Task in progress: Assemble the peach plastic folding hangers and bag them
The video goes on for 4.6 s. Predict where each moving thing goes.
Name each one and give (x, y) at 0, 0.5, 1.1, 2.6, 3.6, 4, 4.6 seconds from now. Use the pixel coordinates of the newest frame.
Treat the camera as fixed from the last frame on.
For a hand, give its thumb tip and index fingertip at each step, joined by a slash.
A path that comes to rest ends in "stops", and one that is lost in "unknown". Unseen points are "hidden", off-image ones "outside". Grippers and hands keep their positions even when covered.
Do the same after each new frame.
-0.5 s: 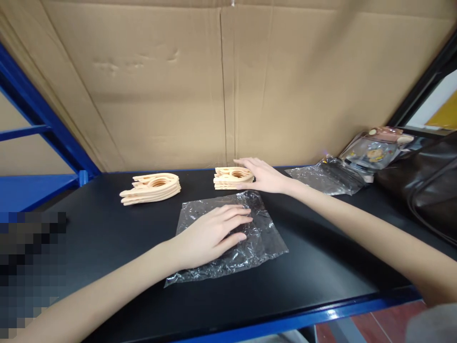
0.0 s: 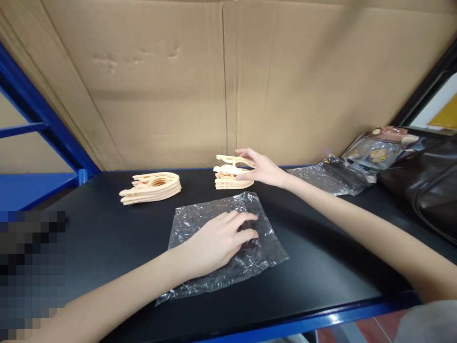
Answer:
peach plastic folding hanger: (236, 165) (267, 206) (259, 217) (249, 217) (227, 218) stops
clear plastic bag: (221, 244) (223, 237) (225, 255) (229, 242) (231, 244) (229, 247) (233, 247)
left hand: (240, 239)/(256, 238) (237, 232)/(245, 232) (255, 249)/(268, 239) (279, 313)/(288, 272) (275, 300)/(291, 277) (222, 212)/(229, 197) (213, 232)/(215, 206)
right hand: (237, 180)/(234, 155) (279, 226)/(258, 198) (265, 236)/(253, 211) (265, 227)/(263, 212) (250, 224)/(257, 206) (257, 219)/(251, 214) (262, 250)/(241, 222)

